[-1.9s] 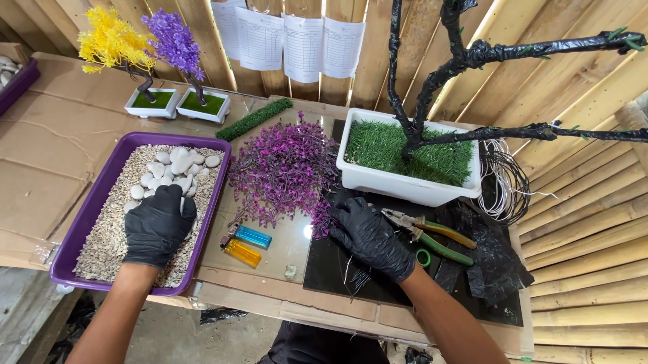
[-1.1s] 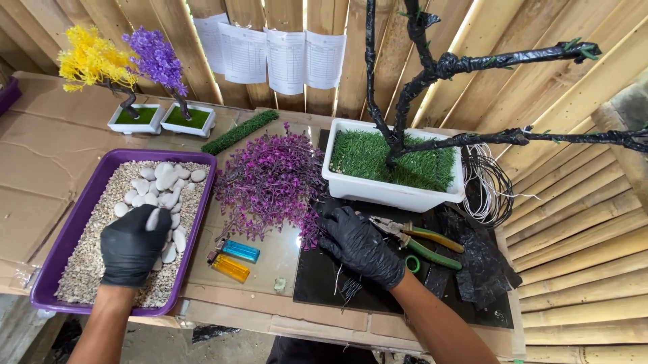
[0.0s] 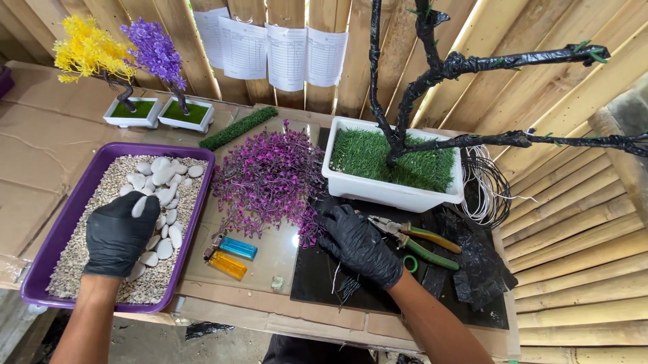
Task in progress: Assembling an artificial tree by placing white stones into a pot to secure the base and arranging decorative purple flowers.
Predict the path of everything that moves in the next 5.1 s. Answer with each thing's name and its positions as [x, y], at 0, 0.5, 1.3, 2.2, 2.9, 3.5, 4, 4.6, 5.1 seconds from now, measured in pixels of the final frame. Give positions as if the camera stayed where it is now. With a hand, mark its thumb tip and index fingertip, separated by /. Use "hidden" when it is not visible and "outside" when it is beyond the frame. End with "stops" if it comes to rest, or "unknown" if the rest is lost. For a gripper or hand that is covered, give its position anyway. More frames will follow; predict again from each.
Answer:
small yellow artificial tree in white pot: [107, 71] [107, 71] [99, 64] [83, 59] [93, 57] [56, 35] stops
small purple artificial tree in white pot: [170, 75] [170, 75] [170, 75] [170, 75] [170, 75] [170, 75] [181, 74] [172, 76] [121, 56]
left hand: [147, 196]/[142, 219] [171, 209]/[159, 213] [132, 108]/[125, 102] [103, 88]/[106, 99] [126, 108]/[120, 103] [185, 114]/[164, 107] [207, 111]/[191, 106] [191, 91]/[187, 114] [156, 82]/[153, 77]

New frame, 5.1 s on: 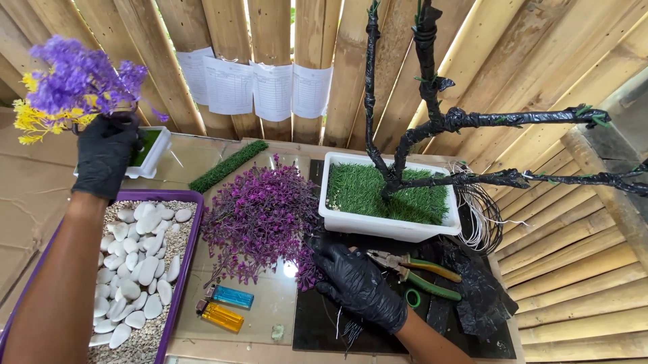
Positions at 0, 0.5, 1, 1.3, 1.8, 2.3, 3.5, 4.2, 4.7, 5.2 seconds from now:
small purple artificial tree in white pot: [103, 105] [93, 137] [108, 157] [109, 156] [105, 166] [104, 161] [145, 117] [141, 120] [161, 122] [201, 119]
left hand: [141, 127]/[138, 123] [114, 140]/[120, 148] [111, 166]/[132, 158] [112, 165]/[123, 168] [103, 171]/[101, 163] [94, 172]/[73, 166] [133, 119]/[131, 122] [162, 174]/[153, 170] [171, 174]/[166, 175] [198, 169]/[191, 163]

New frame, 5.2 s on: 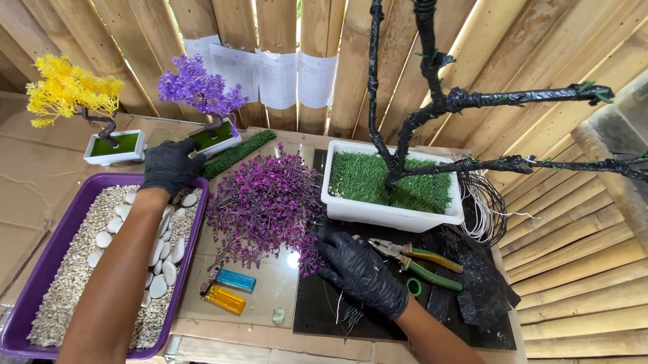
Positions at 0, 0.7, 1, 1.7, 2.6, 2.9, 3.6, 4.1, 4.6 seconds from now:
small yellow artificial tree in white pot: [88, 108] [88, 108] [88, 108] [88, 108] [147, 101] [160, 100] [166, 102] stops
small purple artificial tree in white pot: [208, 105] [225, 99] [224, 99] [229, 98] stops
left hand: [204, 154]/[197, 148] [214, 164]/[212, 141] [210, 165]/[212, 139] [207, 154]/[197, 125] [192, 148]/[196, 144] [202, 147]/[202, 148] [166, 158]/[171, 144] [171, 183]/[168, 172] [165, 207]/[166, 193]
right hand: [319, 268]/[315, 243] [316, 266]/[314, 243] [316, 266]/[313, 242] [315, 266]/[311, 241] [315, 261]/[310, 236] [317, 264]/[313, 240] [319, 268]/[317, 246] [319, 275]/[324, 255] [317, 273]/[318, 252]

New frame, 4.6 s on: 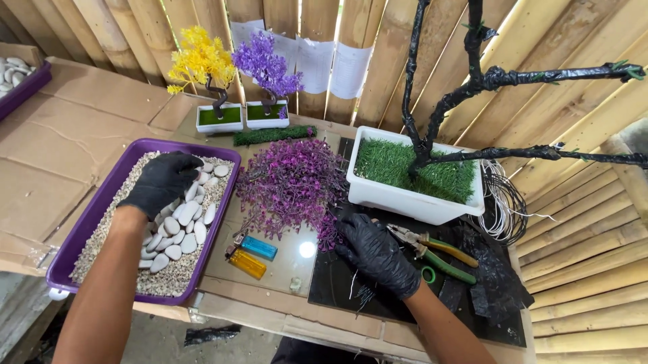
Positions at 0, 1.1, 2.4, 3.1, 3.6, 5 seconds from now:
left hand: [200, 176]/[201, 163] [168, 176]/[179, 171] [389, 145]/[388, 131] [382, 141]/[385, 131] [380, 139]/[380, 128] [381, 137]/[378, 132]
right hand: [335, 249]/[338, 230] [336, 244]/[335, 221] [474, 175]/[470, 166] [449, 176]/[454, 169] [472, 162]/[477, 154] [466, 158]/[468, 154]

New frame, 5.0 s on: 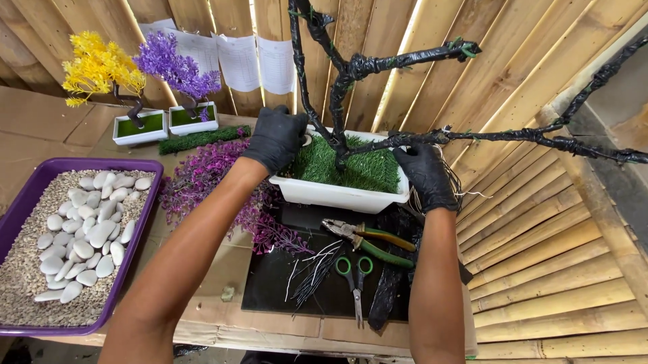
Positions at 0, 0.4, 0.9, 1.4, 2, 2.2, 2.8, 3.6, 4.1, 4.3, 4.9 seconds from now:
handful of white stones: [85, 231] [85, 231] [85, 231] [85, 231] [93, 234] [92, 221] [90, 233] [90, 235] [69, 227] [33, 219] outside
left hand: [306, 132]/[302, 126] [310, 133]/[299, 126] [307, 135]/[301, 126] [152, 146]/[154, 133] [124, 214]/[112, 186] [119, 218]/[113, 201] [114, 230]/[110, 212] [106, 225]/[111, 215] [81, 218]/[85, 206] [53, 206]/[56, 193] outside
right hand: [387, 145]/[390, 140] [387, 145]/[389, 138] [385, 148]/[387, 140] [390, 150]/[386, 135] [390, 153]/[385, 139] [391, 151]/[387, 138] [392, 151]/[388, 138] [398, 152]/[393, 142] stops

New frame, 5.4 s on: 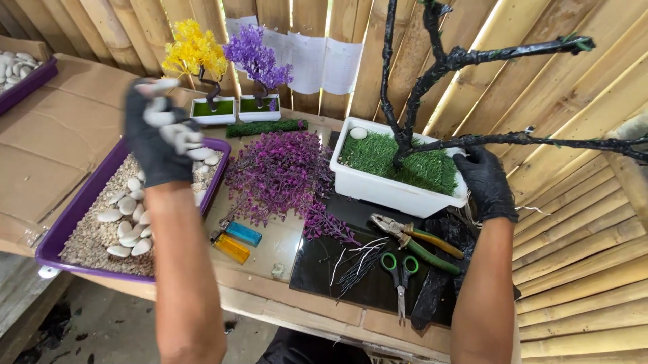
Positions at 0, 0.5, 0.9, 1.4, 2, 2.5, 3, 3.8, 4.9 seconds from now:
handful of white stones: [172, 125] [362, 138] [375, 160] [379, 158] [390, 171] [392, 174] [395, 170] [383, 155] [383, 155]
left hand: [138, 86]/[149, 96] [360, 92]/[360, 87] [388, 120]/[391, 116] [387, 125]/[388, 119] [394, 164]/[395, 144] [396, 171]/[396, 131] [398, 179]/[396, 149] [171, 188]/[172, 162] [176, 181]/[161, 168]
right hand: [453, 153]/[453, 146] [449, 151]/[455, 144] [449, 151]/[454, 145] [448, 150]/[454, 148] [394, 161]/[402, 154] [400, 163]/[394, 149] [406, 163]/[404, 153] [447, 173]/[454, 169] [181, 187]/[173, 164]

